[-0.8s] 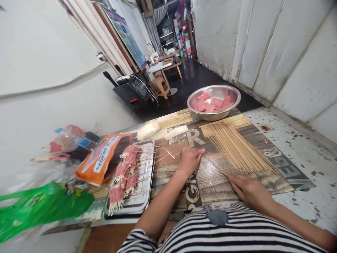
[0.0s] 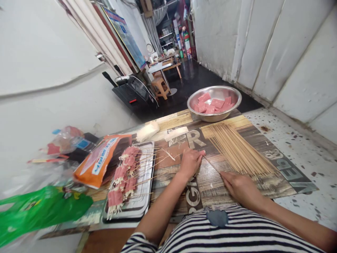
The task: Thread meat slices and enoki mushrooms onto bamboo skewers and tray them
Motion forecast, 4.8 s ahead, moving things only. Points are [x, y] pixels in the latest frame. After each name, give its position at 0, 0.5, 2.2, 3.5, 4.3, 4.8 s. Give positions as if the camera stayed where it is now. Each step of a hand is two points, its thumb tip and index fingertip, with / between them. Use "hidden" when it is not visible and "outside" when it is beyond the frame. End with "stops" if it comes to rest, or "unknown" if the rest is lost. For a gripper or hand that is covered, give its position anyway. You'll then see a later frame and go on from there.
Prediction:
bamboo skewer: [215, 168] [209, 160] [216, 148] stops
pink meat and enoki roll: [201, 153] [201, 153] [208, 145] stops
left hand: [203, 155]/[204, 156] [203, 156]/[203, 158] [196, 149]/[199, 142] [189, 154]/[192, 151] [189, 155]/[193, 152] [190, 156]/[194, 154]
right hand: [224, 177]/[219, 178] [215, 166]/[212, 166] [210, 95]/[211, 94] [185, 130]/[186, 131] [183, 126]/[186, 127] [185, 127]/[188, 128]

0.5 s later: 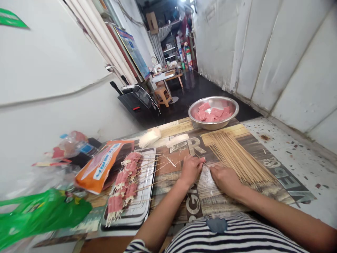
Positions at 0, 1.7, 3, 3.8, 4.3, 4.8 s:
bamboo skewer: [209, 167] [216, 156] stops
pink meat and enoki roll: [202, 160] [208, 153] stops
left hand: [204, 163]/[203, 165] [196, 156]/[199, 149] [189, 161]/[193, 158] [190, 162]/[194, 159] stops
right hand: [214, 173]/[212, 174] [210, 105]/[211, 105] [186, 138]/[187, 138] [184, 133]/[187, 134] [186, 134]/[189, 136] unknown

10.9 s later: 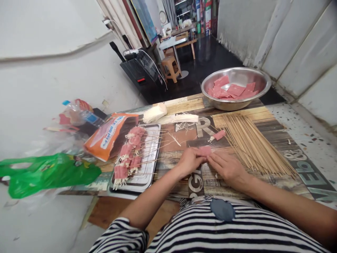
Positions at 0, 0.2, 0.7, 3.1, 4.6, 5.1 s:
left hand: [207, 159]/[210, 158] [207, 158]/[208, 158] [205, 164]/[206, 159] [204, 157]/[204, 152] [205, 153]/[202, 158] [205, 150]/[202, 155]
right hand: [213, 165]/[205, 160] [212, 165]/[205, 161] [206, 158]/[205, 161] unknown

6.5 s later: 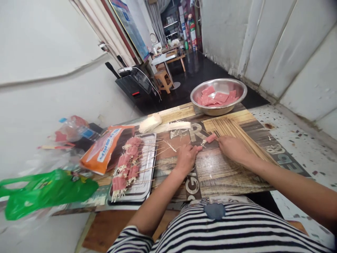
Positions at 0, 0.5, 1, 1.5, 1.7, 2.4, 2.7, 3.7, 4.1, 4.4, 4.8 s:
bamboo skewer: [217, 143] [217, 160] [217, 167] [217, 167] [216, 166] [210, 160] [206, 155] [217, 145] stops
pink meat and enoki roll: [211, 138] [209, 157] [211, 164] [211, 163] [210, 163] [204, 157] [200, 152] [211, 142] stops
pink meat slice: [198, 149] [198, 148] [198, 147] [198, 147] [198, 147] [199, 147] [198, 148] [207, 139] stops
left hand: [198, 150]/[197, 151] [198, 149]/[199, 150] [198, 148]/[198, 152] [197, 149]/[198, 151] [198, 149]/[200, 150] [199, 148]/[199, 151] [200, 147]/[199, 152] [213, 147]/[207, 141] [198, 144]/[199, 146] [198, 145]/[201, 149] [198, 144]/[200, 150]
right hand: [221, 142]/[221, 144] [225, 164]/[221, 167] [224, 171]/[224, 175] [223, 170]/[223, 175] [223, 169]/[223, 175] [217, 163]/[215, 168] [212, 158]/[209, 162] [225, 127]/[225, 130] [186, 120]/[188, 120] [190, 123]/[192, 123] [189, 122]/[191, 121]

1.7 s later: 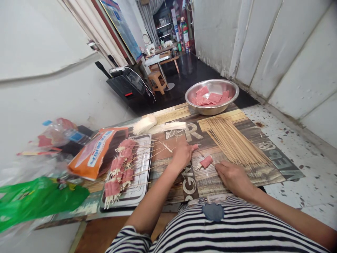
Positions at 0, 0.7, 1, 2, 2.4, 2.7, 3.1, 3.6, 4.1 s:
bamboo skewer: [212, 164] [206, 158] [202, 154] [212, 144] stops
pink meat and enoki roll: [206, 162] [200, 156] [196, 151] [206, 141] stops
pink meat slice: [194, 147] [195, 147] [194, 148] [203, 139] stops
small bunch of enoki mushrooms: hidden hidden hidden hidden hidden hidden [176, 124] [176, 123] [167, 114]
left hand: [194, 148]/[196, 150] [195, 148]/[195, 151] [196, 147]/[195, 152] [208, 146]/[203, 140] [194, 144]/[195, 145] [194, 144]/[197, 148] [194, 144]/[196, 149] [184, 136]/[184, 130] [181, 130]/[183, 125]
right hand: [219, 167]/[219, 173] [213, 161]/[211, 167] [208, 157]/[205, 161] [219, 126]/[220, 128] [182, 120]/[183, 120] [185, 123]/[187, 123] [185, 122]/[186, 121] [184, 123]/[186, 122] [176, 112]/[180, 114]

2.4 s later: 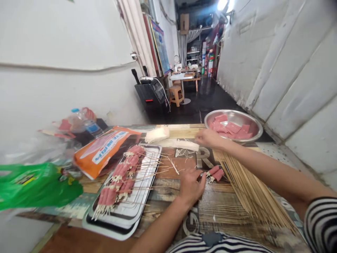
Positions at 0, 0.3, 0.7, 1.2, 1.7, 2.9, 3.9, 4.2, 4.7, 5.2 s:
pink meat slice: hidden hidden hidden hidden hidden [218, 123] [196, 178] [201, 201] [202, 205] [202, 205]
small bunch of enoki mushrooms: hidden hidden [188, 144] [187, 143] [183, 134] [197, 173] [171, 175] [187, 188] [203, 187] [203, 186]
left hand: [204, 174]/[205, 175] [205, 175]/[206, 179] [204, 174]/[205, 180] [194, 161]/[196, 154] [195, 156]/[198, 151] [199, 174]/[201, 183] [173, 181]/[176, 176] [190, 191]/[191, 195] [202, 192]/[206, 195] [204, 186]/[208, 192]
right hand: [196, 143]/[196, 143] [197, 146]/[199, 146] [197, 145]/[198, 144] [196, 145]/[198, 145] [193, 135]/[197, 137] [211, 127]/[211, 123] [196, 176]/[195, 178] [201, 203]/[199, 198] [211, 186]/[211, 189] [203, 186]/[209, 194]

